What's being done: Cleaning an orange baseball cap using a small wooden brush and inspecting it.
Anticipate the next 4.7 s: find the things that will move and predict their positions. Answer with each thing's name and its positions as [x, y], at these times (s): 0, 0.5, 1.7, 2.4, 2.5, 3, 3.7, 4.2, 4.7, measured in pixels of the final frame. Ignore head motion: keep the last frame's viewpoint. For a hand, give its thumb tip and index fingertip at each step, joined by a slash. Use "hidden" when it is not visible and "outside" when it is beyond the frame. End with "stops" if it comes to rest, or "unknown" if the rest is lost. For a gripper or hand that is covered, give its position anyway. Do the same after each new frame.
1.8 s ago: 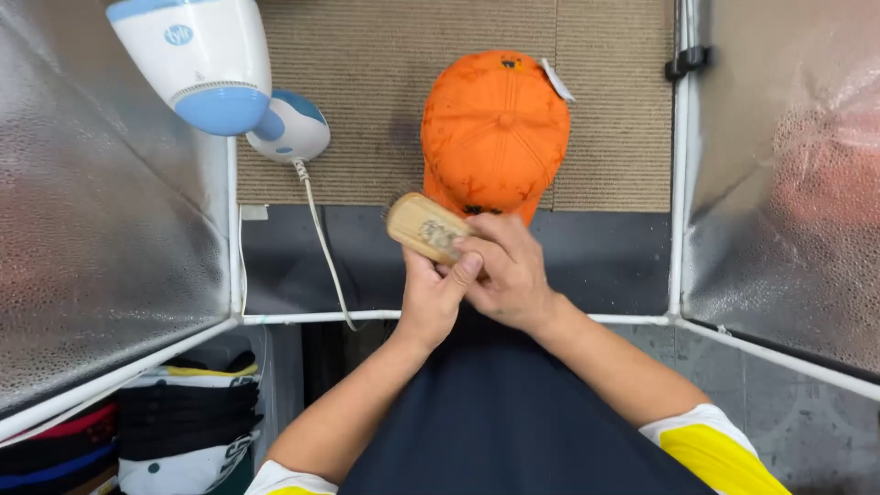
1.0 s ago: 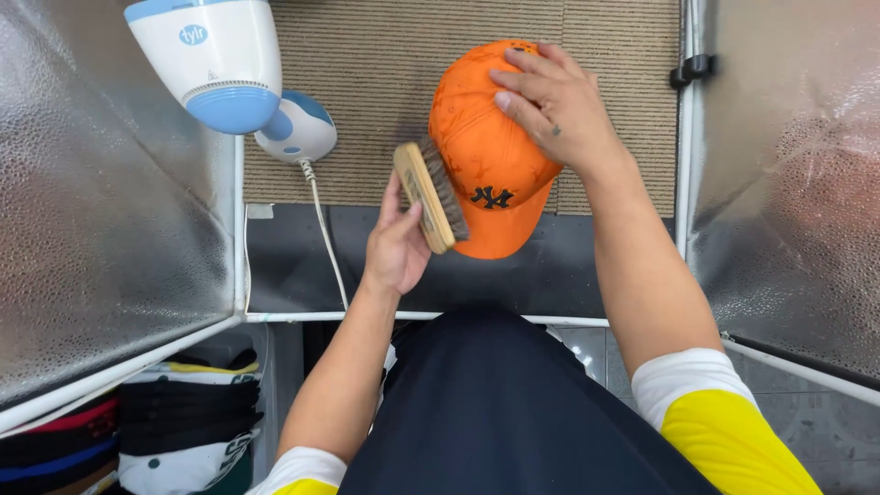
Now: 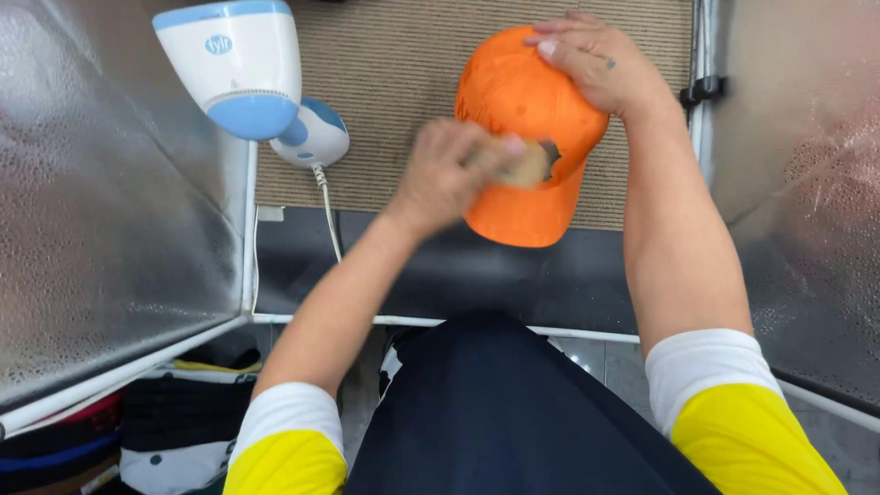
wooden brush: [512, 161] [491, 167] [468, 147] [426, 133] [475, 163] [421, 120] [439, 101] [488, 95] [434, 119]
orange baseball cap: [529, 135] [529, 140] [523, 144] [510, 161] [512, 164] [502, 160] [513, 159] stops
left hand: [489, 151]/[518, 144] [496, 160]/[485, 176] [460, 155]/[457, 125] [439, 157]/[405, 120] [478, 198]/[453, 153] [433, 138]/[400, 110] [447, 121]/[425, 101] [499, 127]/[474, 98] [440, 136]/[418, 113]
right hand: [545, 47]/[528, 41] [545, 54]/[527, 49] [538, 65]/[522, 57] [523, 113]/[511, 99] [524, 121]/[513, 107] [523, 122]/[530, 101] [542, 151]/[553, 133] stops

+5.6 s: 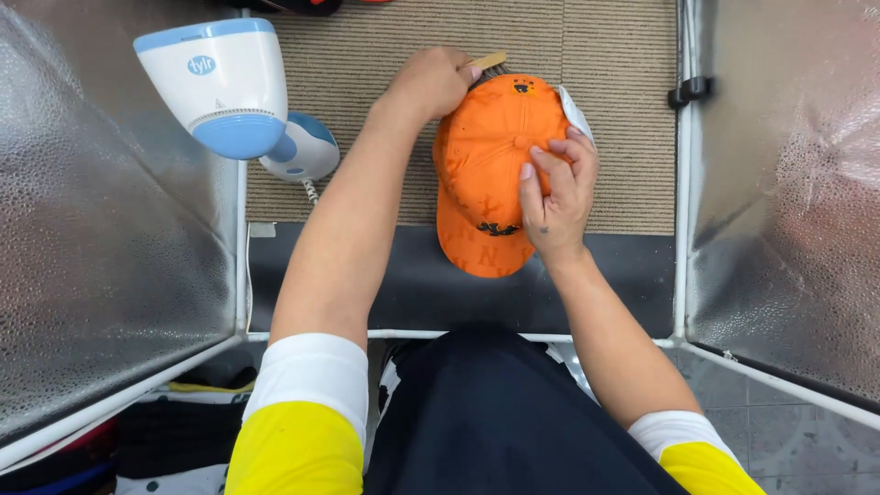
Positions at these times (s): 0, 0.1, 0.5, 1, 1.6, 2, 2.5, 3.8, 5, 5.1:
wooden brush: [484, 66] [476, 71] [519, 77] [540, 98] [479, 60] [473, 42] [444, 98] [503, 81] [458, 103] [441, 85]
orange baseball cap: [498, 172] [499, 173] [499, 177] [502, 181] [505, 172] [507, 172] [506, 179] [495, 190] stops
left hand: [477, 67]/[471, 76] [466, 72]/[448, 77] [516, 94]/[518, 63] [531, 127]/[543, 92] [473, 81]/[462, 59] [467, 56]/[456, 28] [442, 129]/[425, 96] [503, 104]/[503, 73] [472, 93]/[436, 105] [437, 88]/[427, 90]
right hand: [530, 166]/[534, 155] [529, 164]/[534, 154] [530, 163]/[535, 152] [530, 163]/[534, 152] [529, 163]/[533, 150] [530, 169]/[549, 150] [537, 179]/[585, 142] [510, 185]/[525, 171] stops

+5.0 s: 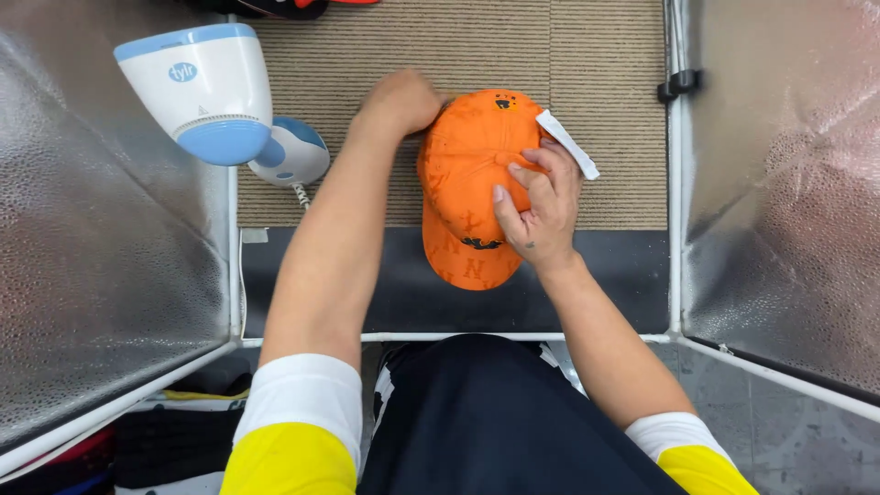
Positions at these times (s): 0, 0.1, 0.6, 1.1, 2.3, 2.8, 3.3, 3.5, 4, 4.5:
wooden brush: [445, 104] [428, 87] [408, 146] [469, 141] [433, 150] [435, 92] [435, 103] [388, 140] [594, 188] [572, 159]
orange baseball cap: [481, 187] [482, 184] [479, 185] [489, 189] [490, 186] [485, 187] [482, 184] [485, 183] [496, 197] [499, 191]
left hand: [459, 94]/[425, 107] [424, 89]/[414, 92] [405, 158]/[399, 157] [473, 188]/[467, 151] [435, 190]/[414, 146] [428, 101]/[429, 102] [432, 112]/[425, 123] [393, 157]/[371, 135] [581, 126]/[547, 68] [507, 107]/[518, 73]
right hand: [500, 185]/[516, 172] [499, 184]/[515, 169] [497, 184]/[509, 167] [493, 185]/[507, 168] [496, 185]/[510, 167] [502, 187]/[516, 173] [499, 184]/[511, 166] [493, 185]/[509, 167] [568, 217]/[606, 176] [583, 191]/[595, 140]

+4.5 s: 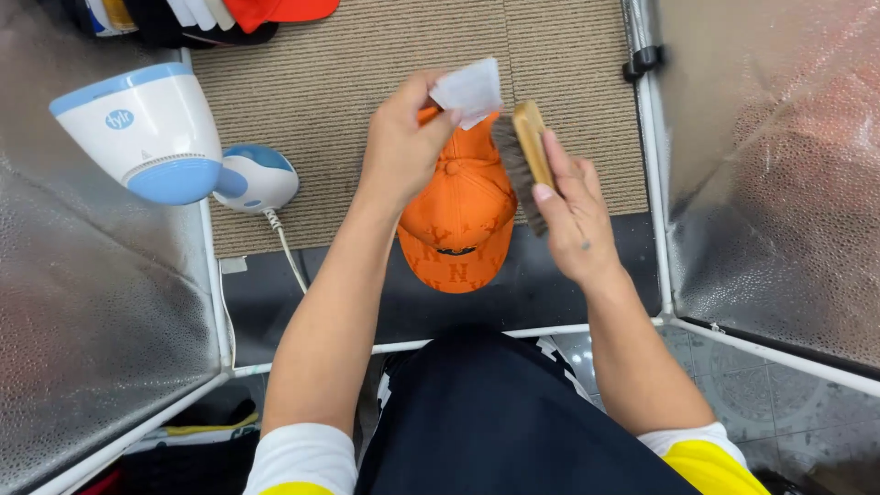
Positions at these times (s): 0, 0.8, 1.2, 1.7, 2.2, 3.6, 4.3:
wooden brush: [529, 158] [508, 137] [510, 136] [537, 164] [525, 111] [528, 179] [537, 193]
left hand: [453, 115]/[460, 79] [466, 85]/[453, 58] [479, 95]/[484, 16] [448, 122]/[460, 119] [443, 170]/[465, 137] [457, 161]/[460, 140] [452, 162]/[459, 137]
right hand: [544, 190]/[551, 136] [521, 172]/[520, 133] [527, 172]/[531, 132] [548, 180]/[549, 158] [534, 114]/[534, 97] [533, 172]/[530, 162] [544, 195]/[546, 169]

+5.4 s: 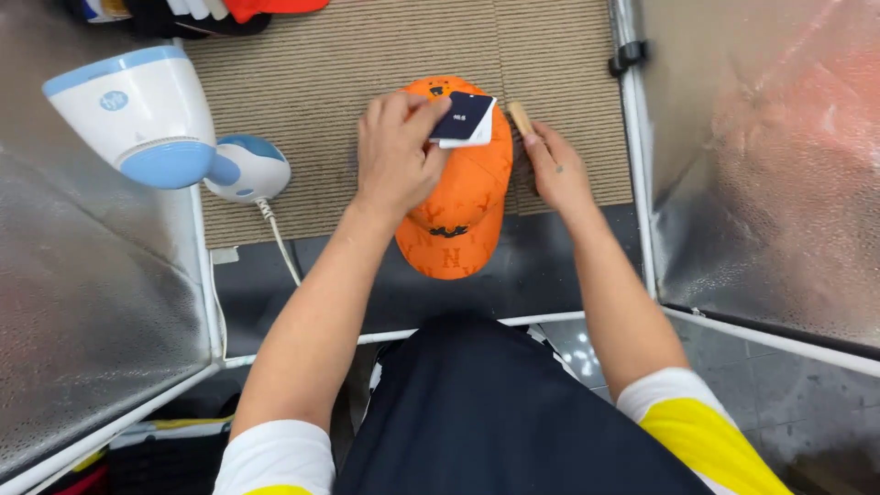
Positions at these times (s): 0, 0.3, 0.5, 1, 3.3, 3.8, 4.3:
wooden brush: [521, 127] [475, 197] [549, 148] [520, 175] [473, 273] [526, 199] [543, 137]
left hand: [442, 135]/[447, 108] [473, 87]/[463, 76] stops
right hand: [525, 133]/[529, 121] [487, 239]/[491, 199] [550, 175]/[563, 143] [527, 210]/[548, 168] [499, 274]/[498, 256] [551, 197]/[543, 184] [528, 192]/[563, 142]

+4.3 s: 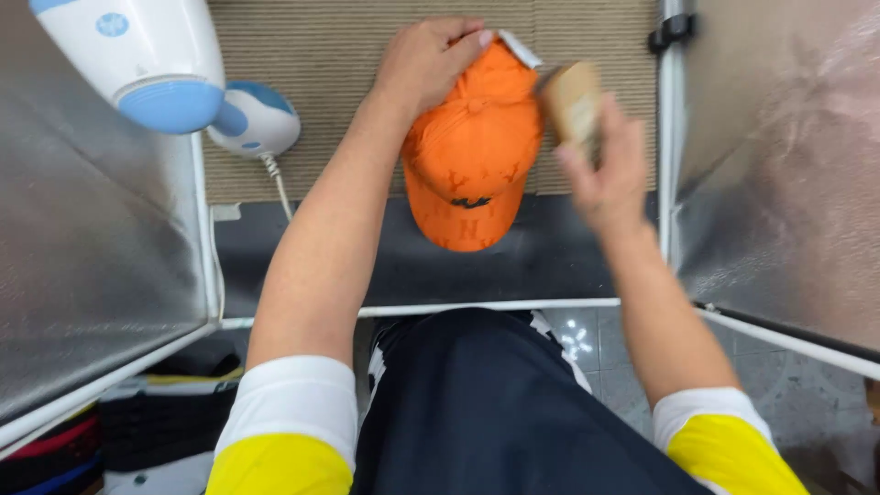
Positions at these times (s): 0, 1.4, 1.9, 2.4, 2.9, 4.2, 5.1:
wooden brush: [571, 110] [458, 168] [375, 167] [463, 208] [402, 204] [435, 245] [453, 110]
orange baseball cap: [472, 143] [471, 142] [456, 159] [454, 148] stops
left hand: [483, 42]/[479, 31] [477, 192]/[459, 153] [397, 178]/[367, 151] [446, 212]/[462, 201] [415, 208]/[416, 202] [411, 228]/[426, 231] [455, 135]/[433, 84]
right hand: [548, 168]/[592, 116] [564, 101]/[556, 89] [443, 57]/[431, 49] [444, 60]/[433, 57] [446, 61]/[435, 61] [446, 64]/[435, 57] [492, 80]/[485, 94]

